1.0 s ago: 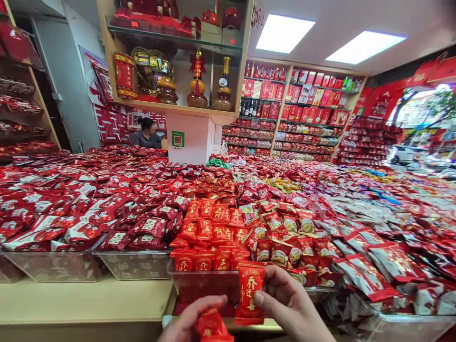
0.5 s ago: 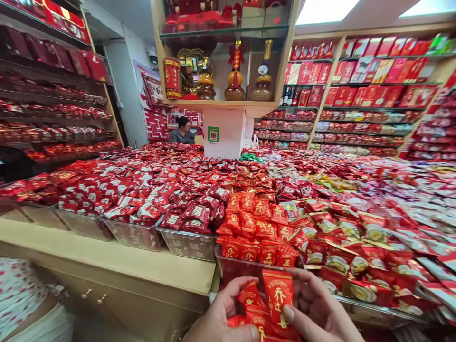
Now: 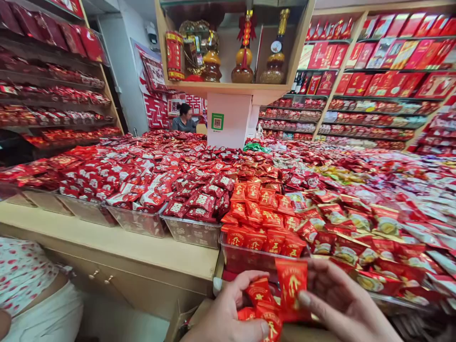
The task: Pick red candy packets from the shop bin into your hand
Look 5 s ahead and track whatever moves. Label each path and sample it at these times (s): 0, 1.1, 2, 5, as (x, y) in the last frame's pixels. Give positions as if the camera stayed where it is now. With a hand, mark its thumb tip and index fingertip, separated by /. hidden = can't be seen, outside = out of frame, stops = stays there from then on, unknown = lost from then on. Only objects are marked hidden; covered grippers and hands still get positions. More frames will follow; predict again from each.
red candy packet with gold lettering: (292, 287) (264, 187) hidden hidden
bunch of red candy packets: (261, 311) (261, 307) hidden (248, 282)
right hand: (302, 292)/(298, 266) (267, 179)/(269, 179) (276, 264)/(277, 260) (241, 194)/(246, 187)

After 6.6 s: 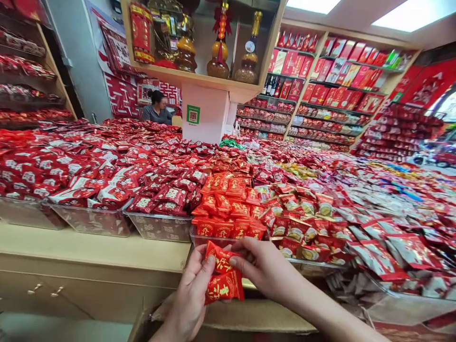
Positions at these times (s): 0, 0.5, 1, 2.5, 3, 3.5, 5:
bunch of red candy packets: (224, 286) (227, 285) (241, 304) hidden hidden (229, 288) (222, 254)
red candy packet with gold lettering: (221, 258) (235, 254) (244, 253) (234, 175) (231, 178) hidden hidden
left hand: (219, 255)/(216, 246) (233, 263)/(229, 259) (241, 279)/(238, 271) unknown
right hand: (231, 259)/(229, 260) (248, 254)/(250, 255) (253, 250)/(250, 246) (233, 170)/(233, 171) (233, 172)/(234, 175) (235, 166)/(236, 170) (246, 239)/(245, 246)

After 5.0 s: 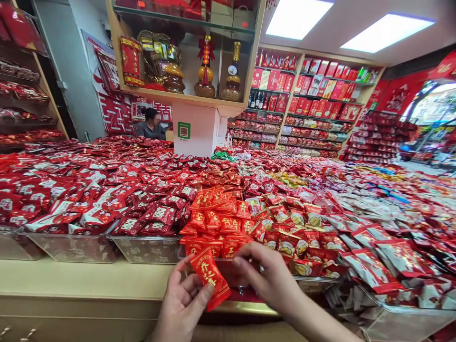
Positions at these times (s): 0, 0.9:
left hand: (215, 281)/(194, 254) (217, 207)/(209, 191)
right hand: (234, 260)/(233, 267) (225, 222)/(224, 208)

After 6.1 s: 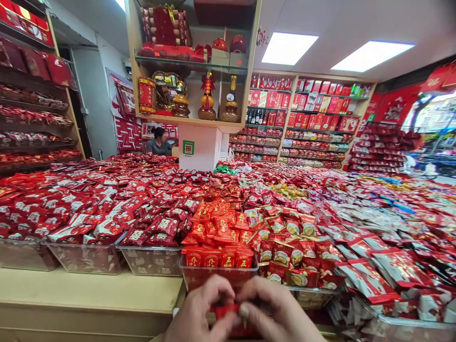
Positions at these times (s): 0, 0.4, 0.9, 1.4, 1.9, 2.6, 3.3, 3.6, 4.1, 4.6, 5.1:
red candy packet with gold lettering: (229, 316) (230, 278) (232, 276) (232, 275) (223, 274) (239, 282) (240, 287) (243, 289) (220, 260) (200, 224) (197, 226)
left hand: (236, 306)/(230, 301) (229, 264)/(221, 248) (230, 275)/(222, 258) (238, 282)/(230, 262) (233, 279)/(228, 269) (243, 288)/(233, 275) (243, 296)/(230, 279) (242, 297)/(233, 275) (217, 280)/(222, 260) (202, 224)/(206, 215) (197, 230)/(202, 221)
right hand: (238, 302)/(236, 307) (240, 258)/(242, 270) (247, 260)/(248, 272) (251, 263)/(248, 275) (233, 280)/(230, 275) (242, 272)/(240, 285) (240, 284)/(243, 284) (242, 278)/(246, 286) (248, 265)/(243, 268) (244, 271)/(244, 281) (239, 277)/(241, 287)

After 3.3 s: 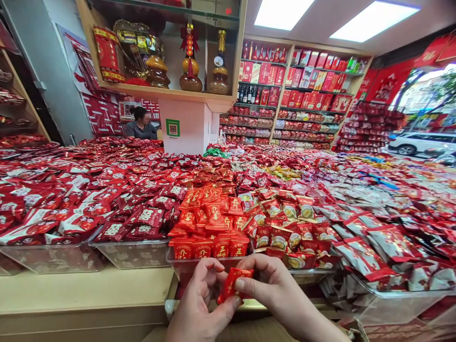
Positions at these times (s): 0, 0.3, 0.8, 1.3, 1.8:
red candy packet with gold lettering: (236, 284) (239, 286) (211, 255) (186, 215) (184, 218)
left hand: (238, 292)/(224, 274) (237, 295)/(227, 270) (209, 279)/(213, 255) (189, 215)/(194, 204) (183, 222)/(189, 211)
right hand: (236, 283)/(238, 280) (237, 276)/(242, 283) (244, 261)/(239, 262) (239, 268)/(240, 276) (234, 275)/(236, 283)

